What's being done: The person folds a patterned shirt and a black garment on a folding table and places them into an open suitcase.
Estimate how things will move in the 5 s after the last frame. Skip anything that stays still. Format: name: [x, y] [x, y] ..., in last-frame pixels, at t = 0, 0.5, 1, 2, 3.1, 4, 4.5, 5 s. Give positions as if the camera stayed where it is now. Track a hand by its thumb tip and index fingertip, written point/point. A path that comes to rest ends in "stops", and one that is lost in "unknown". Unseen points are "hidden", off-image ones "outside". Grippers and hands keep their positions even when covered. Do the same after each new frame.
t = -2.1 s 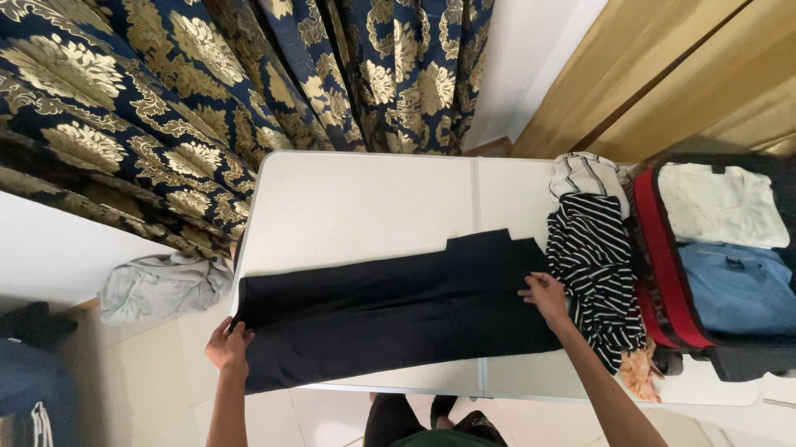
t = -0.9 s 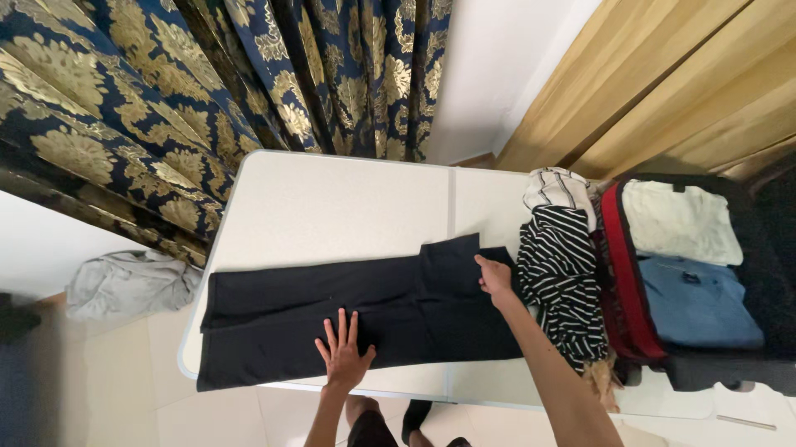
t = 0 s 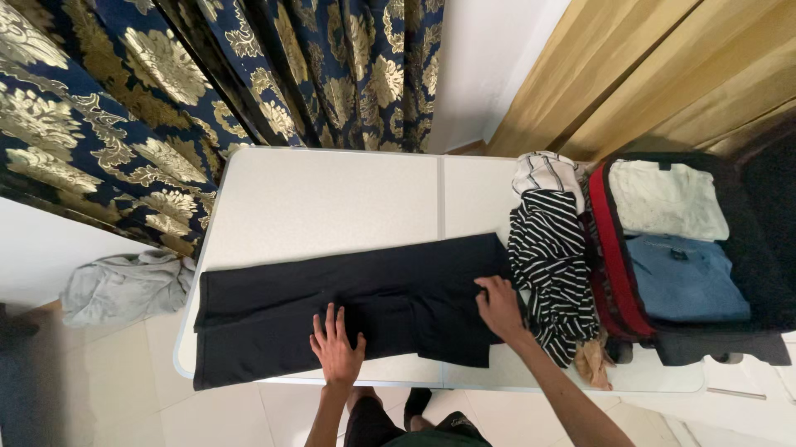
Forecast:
black T-shirt: [358, 305] [360, 308] [362, 313] [362, 294] [360, 283] [363, 282] [367, 284] [361, 279]
left hand: [360, 335]/[341, 307] [362, 326]/[343, 300] [293, 322]/[274, 307] [335, 277]/[312, 256] [260, 260]/[234, 245] [362, 280]/[347, 257] [379, 291]/[371, 267] [379, 318]/[374, 294]
right hand: [480, 295]/[478, 285] [407, 316]/[403, 291] [424, 309]/[422, 287] [435, 270]/[448, 241] [447, 249]/[452, 223] [468, 244]/[475, 219] [434, 279]/[436, 251] [447, 283]/[458, 260]

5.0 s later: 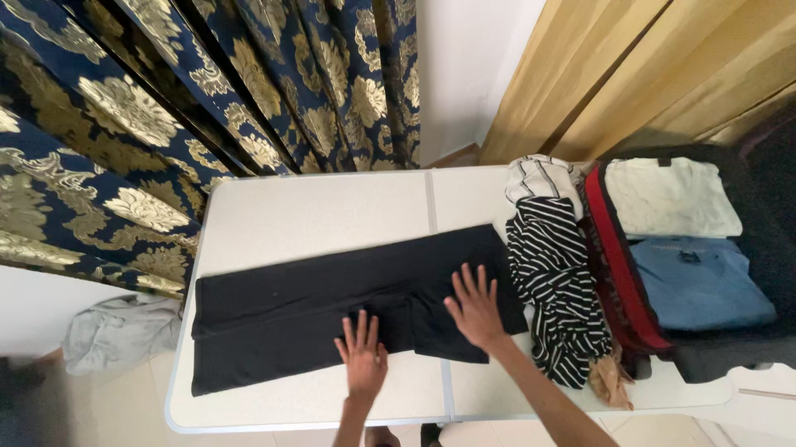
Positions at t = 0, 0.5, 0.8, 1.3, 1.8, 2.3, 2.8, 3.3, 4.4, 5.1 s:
left hand: [380, 345]/[373, 319] [415, 331]/[400, 321] [412, 336]/[403, 329] [414, 347]/[413, 337] [419, 355]/[420, 347] [382, 351]/[364, 313] [385, 350]/[366, 317] [299, 353]/[276, 333] [389, 352]/[386, 336] [407, 366]/[411, 351]
right hand: [448, 302]/[457, 276] [477, 318]/[490, 305] [482, 312]/[490, 304] [481, 319]/[488, 317] [481, 330]/[480, 320] [424, 323]/[425, 301] [405, 337]/[407, 302] [470, 310]/[477, 277] [450, 349]/[451, 317] [462, 377]/[465, 347]

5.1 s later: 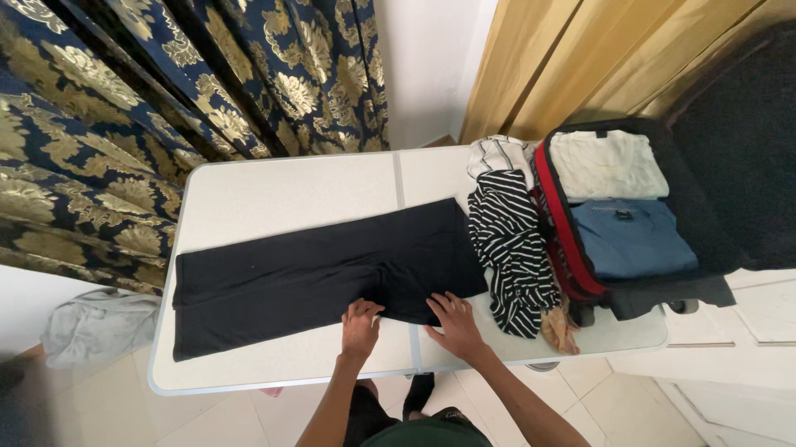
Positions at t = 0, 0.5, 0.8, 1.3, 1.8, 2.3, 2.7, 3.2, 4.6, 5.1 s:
left hand: [377, 321]/[381, 308] [396, 334]/[396, 310] [387, 317]/[393, 300] [384, 306]/[388, 302] [390, 297]/[390, 291] [393, 292]/[391, 283] [394, 271]/[388, 268] [393, 256]/[383, 246] [380, 261]/[385, 229] [377, 258]/[381, 230]
right hand: [426, 328]/[430, 301] [416, 324]/[416, 298] [410, 327]/[412, 296] [430, 321]/[424, 296] [450, 298]/[444, 291] [452, 295]/[447, 289] [451, 258]/[455, 264] [435, 243]/[444, 231] [447, 247]/[441, 218] [437, 249]/[437, 215]

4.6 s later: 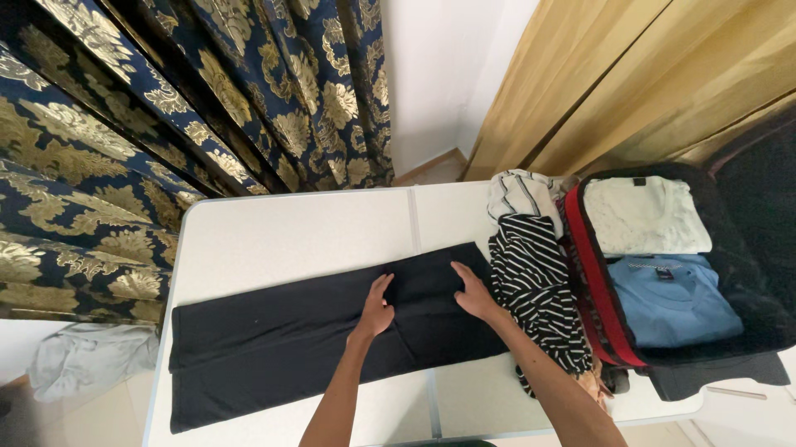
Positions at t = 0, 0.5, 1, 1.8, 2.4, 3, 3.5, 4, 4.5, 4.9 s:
left hand: [387, 307]/[393, 273] [383, 304]/[388, 273] [387, 307]/[391, 274] [400, 346]/[398, 311] [395, 352]/[398, 314] [402, 353]/[395, 314] [395, 387]/[382, 357] [315, 395]/[295, 369] [256, 402]/[243, 386] [231, 377]/[201, 357]
right hand: [458, 293]/[452, 261] [449, 299]/[448, 261] [451, 300]/[452, 261] [398, 332]/[404, 308] [451, 333]/[457, 307] [428, 334]/[428, 308] [445, 337]/[453, 309] [446, 342]/[454, 313] [450, 352]/[458, 321] [450, 354]/[459, 324]

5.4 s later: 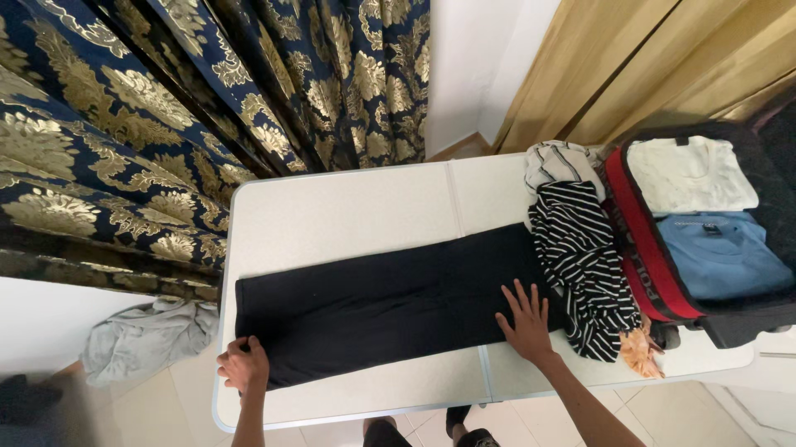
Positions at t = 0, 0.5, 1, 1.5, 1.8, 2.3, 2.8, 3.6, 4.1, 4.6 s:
black T-shirt: [400, 303] [402, 305] [403, 306] [401, 301] [403, 301] [402, 301] [394, 301] [404, 305] [416, 305] [433, 298]
left hand: [255, 336]/[243, 338] [261, 334]/[245, 358] [261, 336]/[239, 354] [253, 329]/[239, 345] [253, 324]/[243, 336] [239, 322]/[247, 335] [236, 323]/[246, 329] [311, 292]/[306, 281] [429, 281]/[417, 265] [486, 265]/[469, 247]
right hand: [497, 315]/[505, 287] [501, 316]/[508, 287] [500, 314]/[508, 285] [499, 312]/[508, 284] [499, 312]/[507, 282] [498, 310]/[506, 280] [498, 303]/[507, 269] [465, 320]/[472, 281] [486, 307]/[487, 283] [517, 315]/[520, 284]

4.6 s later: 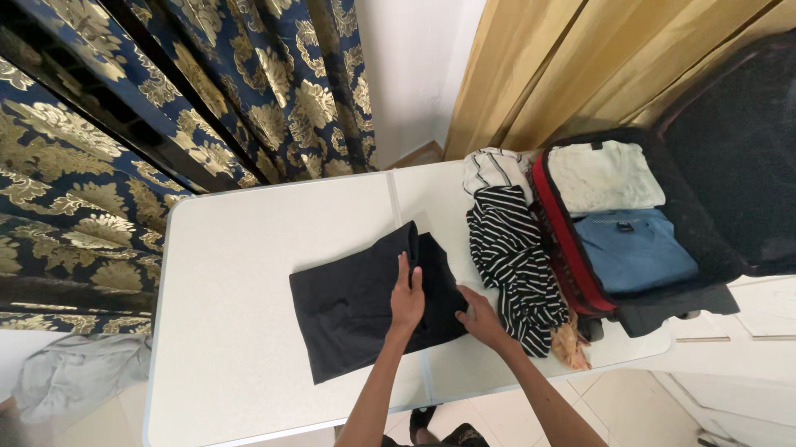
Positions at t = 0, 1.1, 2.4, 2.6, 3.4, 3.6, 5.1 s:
left hand: [419, 270]/[403, 253] [343, 364]/[339, 344] [384, 355]/[367, 327] [376, 373]/[369, 337] [398, 367]/[378, 335] [365, 343]/[355, 317] [338, 263]/[329, 233]
right hand: [457, 315]/[458, 286] [459, 315]/[458, 290] [398, 314]/[392, 294] [427, 304]/[424, 282] [428, 295]/[423, 274] [429, 313]/[433, 293] [393, 266]/[397, 233]

